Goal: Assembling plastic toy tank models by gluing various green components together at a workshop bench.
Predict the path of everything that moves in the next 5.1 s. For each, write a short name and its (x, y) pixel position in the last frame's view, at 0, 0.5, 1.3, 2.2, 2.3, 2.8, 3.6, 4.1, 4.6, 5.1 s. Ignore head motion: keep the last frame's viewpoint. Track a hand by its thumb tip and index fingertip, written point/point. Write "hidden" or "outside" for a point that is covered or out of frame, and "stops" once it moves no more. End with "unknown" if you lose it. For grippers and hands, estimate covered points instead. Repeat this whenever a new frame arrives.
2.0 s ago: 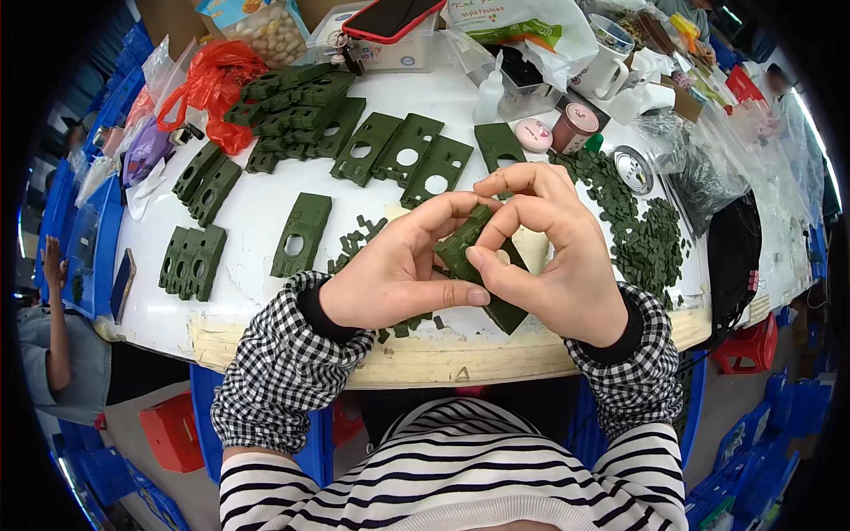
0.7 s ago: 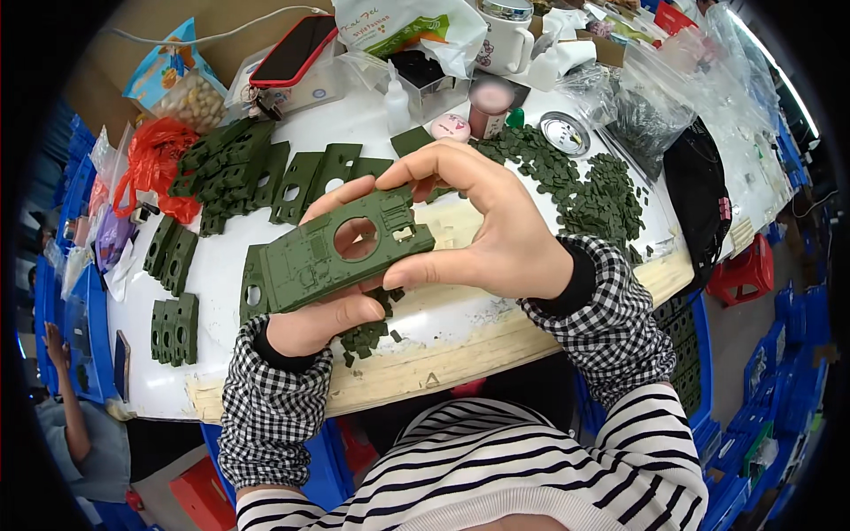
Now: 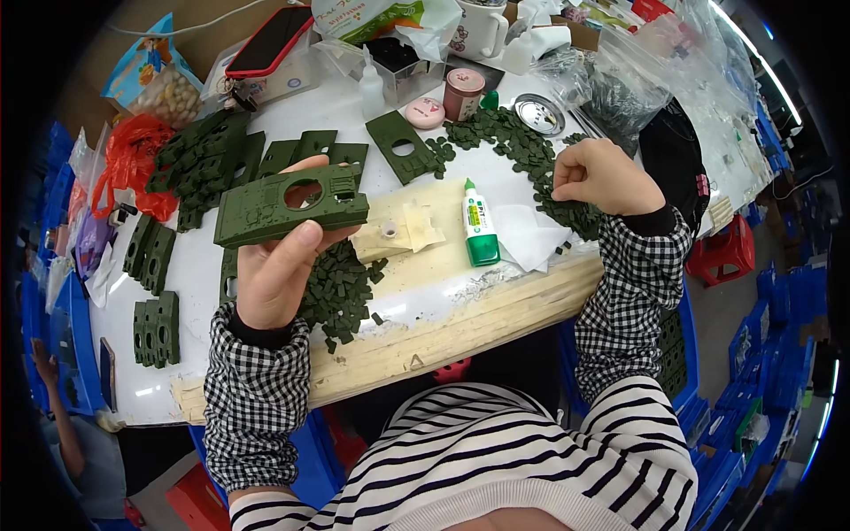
green toy tank hull: (292, 204) (290, 205) (277, 193) (276, 192) (284, 194) (303, 205) (317, 217) (315, 221) (327, 227) (343, 240)
white tissue: (526, 234) (526, 234) (526, 234) (526, 234) (521, 236) (484, 223) (474, 235) stops
small green plastic piece: hidden hidden hidden hidden hidden hidden (395, 194) (406, 191) (416, 222) (411, 258)
left hand: (315, 223)/(315, 157) (309, 223)/(313, 158) (269, 208)/(290, 153) (269, 210)/(285, 157) (288, 213)/(299, 159) (328, 229)/(324, 156) (346, 250)/(341, 164) (336, 242)/(336, 161) (363, 256)/(348, 168) (386, 279)/(369, 187)
right hand: (560, 197)/(568, 189) (553, 235)/(552, 231) (541, 234)/(541, 225) (547, 228)/(551, 223) (553, 224)/(557, 218) (504, 202)/(501, 196) (408, 194)/(400, 182) (417, 195)/(405, 181) (430, 223)/(426, 212) (427, 259)/(427, 248)

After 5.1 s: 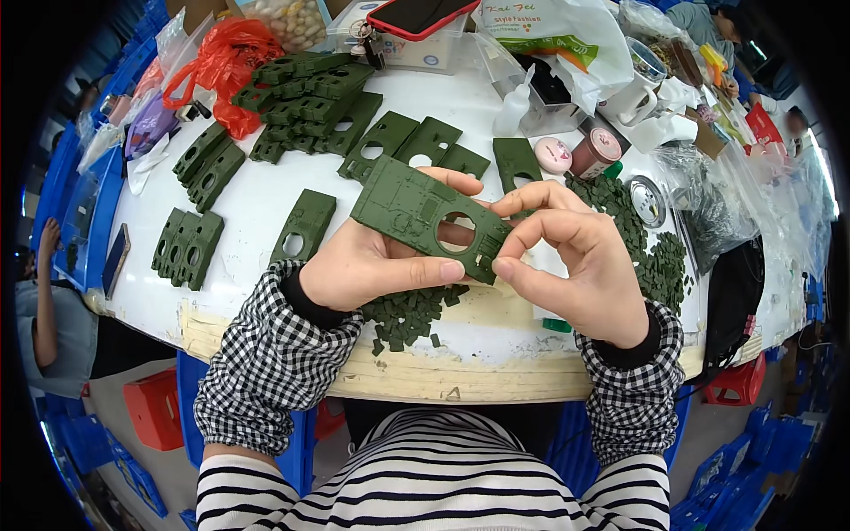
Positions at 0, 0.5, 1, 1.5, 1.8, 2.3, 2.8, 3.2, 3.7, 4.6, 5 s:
green toy tank hull: (430, 219) (431, 227) (432, 229) (432, 231) (428, 232) (427, 215) (417, 205) stops
left hand: (461, 274)/(470, 182) (460, 283)/(472, 188) (462, 281)/(474, 194) (458, 285)/(471, 195) (458, 287)/(471, 195) (441, 259)/(448, 178) (441, 244)/(445, 162) (450, 251)/(451, 163) (455, 254)/(456, 165) (455, 251)/(451, 164) (452, 248)/(454, 148)
right hand: (503, 272)/(506, 262) (501, 281)/(508, 274) (502, 281)/(510, 273) (500, 283)/(513, 274) (495, 283)/(510, 276) (478, 278)/(497, 249) (482, 268)/(502, 241) (487, 266)/(502, 239) (490, 262)/(499, 238) (495, 265)/(508, 243) (484, 272)/(520, 201)

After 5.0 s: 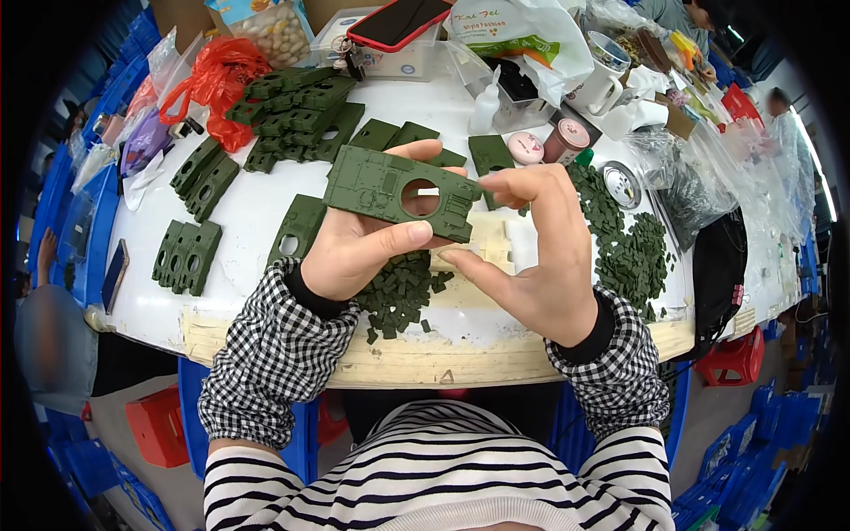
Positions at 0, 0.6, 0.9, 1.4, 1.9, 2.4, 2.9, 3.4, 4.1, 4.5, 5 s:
green toy tank hull: (401, 192) (420, 176) (460, 237) (471, 200) (354, 162) (212, 261) (234, 227) stops
green toy tank hull: (202, 259) (202, 259) (202, 259) (202, 259) (202, 259) (202, 259) (202, 259) (202, 259) (202, 259) (202, 259) (187, 245)
left hand: (432, 225)/(431, 141) (400, 170)/(440, 147) (446, 238)/(480, 222) (454, 271)/(441, 169) (323, 209)/(306, 127) (210, 289)/(190, 259) (223, 260)/(212, 254) (270, 250)/(271, 231) (265, 251)/(258, 244) (266, 245)/(248, 240) (192, 263)/(177, 253)
right hand: (462, 246)/(488, 182) (482, 221)/(496, 179) (513, 185)/(496, 171) (517, 165)/(507, 168) (503, 160)/(503, 164) (494, 170)/(497, 172) (496, 167)/(497, 172) (496, 168)/(498, 172) (496, 163)/(500, 167) (513, 165)/(512, 164) (541, 148)/(535, 151)

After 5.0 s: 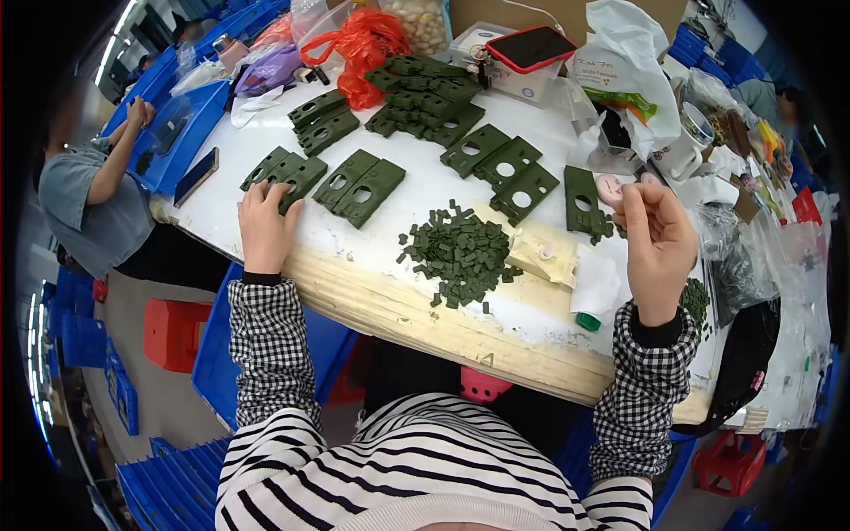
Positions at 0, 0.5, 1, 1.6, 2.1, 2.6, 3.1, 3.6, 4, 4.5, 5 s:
green toy tank hull: (301, 183) (351, 151) (549, 185) (551, 196) (552, 197) (554, 205) (557, 221) stops
small green plastic piece: hidden hidden hidden (622, 190) (615, 202) (606, 205) (586, 210) (582, 212) (582, 213) (580, 212) hidden
left hand: (297, 202)/(286, 188) (345, 180)/(323, 145) (524, 208)/(539, 157) (529, 221)/(539, 168) (534, 225)/(542, 172) (534, 234)/(549, 180) (538, 248)/(554, 197) stops
right hand: (630, 192)/(625, 195) (640, 227)/(643, 223) (624, 237)/(628, 228) (632, 203)/(627, 188) (623, 207)/(616, 196) (611, 210)/(608, 207) (589, 219)/(590, 219) (586, 221)/(589, 221) (587, 220)/(592, 221) (586, 219)/(598, 220) (601, 210)/(604, 203)

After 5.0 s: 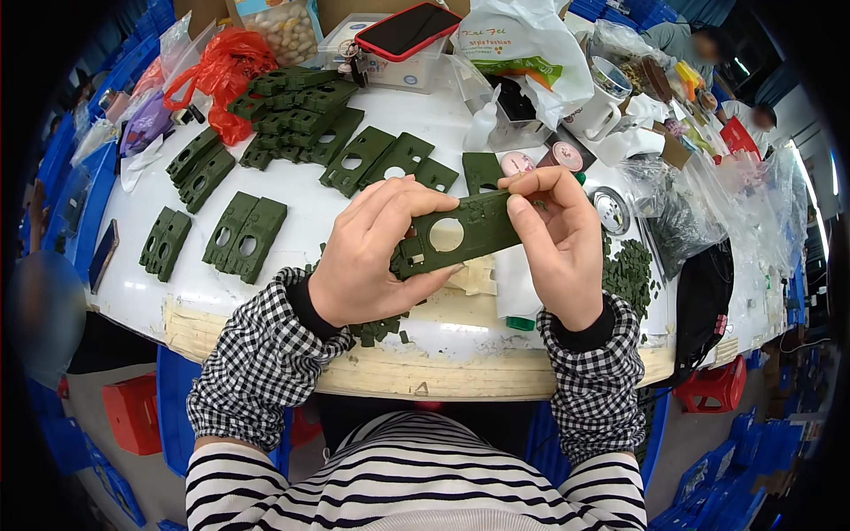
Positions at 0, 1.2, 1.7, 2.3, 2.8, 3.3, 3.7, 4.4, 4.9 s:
green toy tank hull: (460, 232) (416, 172) (428, 170) (444, 191) (442, 208) (468, 263) (473, 273) stops
small green plastic piece: hidden (405, 335) (405, 335) (454, 276) (513, 202) (481, 244) (469, 249) (462, 255) (461, 256)
left hand: (442, 263)/(446, 201) (423, 201)/(395, 138) (428, 209)/(398, 142) (434, 235)/(410, 152) (425, 213)/(421, 140) (460, 273)/(471, 183) (462, 292)/(478, 200) stops
right hand: (510, 201)/(513, 192) (412, 342)/(415, 330) (422, 339)/(417, 323) (524, 253)/(530, 235) (522, 209)/(514, 191) (488, 256)/(488, 244) (478, 260)/(480, 249) (472, 263)/(479, 254) (470, 264)/(479, 254)

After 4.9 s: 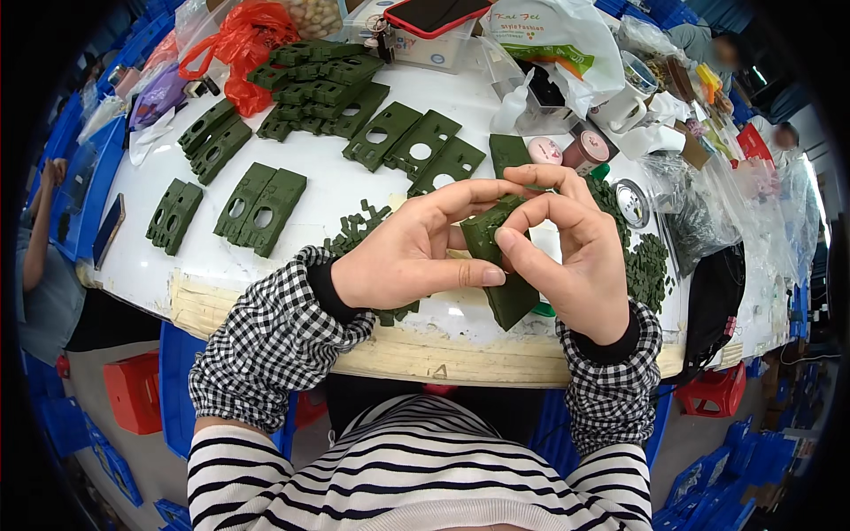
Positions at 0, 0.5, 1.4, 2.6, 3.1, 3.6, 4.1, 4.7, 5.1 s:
green toy tank hull: (503, 260) (502, 260) (502, 265) (446, 199) (436, 189) (441, 192) (451, 188) (439, 168) (443, 170)
small green plastic piece: hidden hidden hidden hidden (609, 326) (598, 318) (607, 297) (521, 188) (518, 200)
left hand: (494, 276)/(516, 183) (492, 275)/(513, 187) (495, 280)/(519, 193) (477, 238)/(482, 149) (465, 212)/(471, 147) (477, 224)/(482, 153) (476, 224)/(483, 151) (464, 194)/(464, 134) (466, 194)/(464, 136)
right hand: (503, 244)/(511, 234) (500, 241)/(509, 235) (497, 243)/(510, 236) (479, 256)/(518, 172) (626, 308)/(633, 306) (603, 321)/(607, 318) (623, 305)/(621, 296) (530, 198)/(524, 179) (523, 212)/(525, 206)

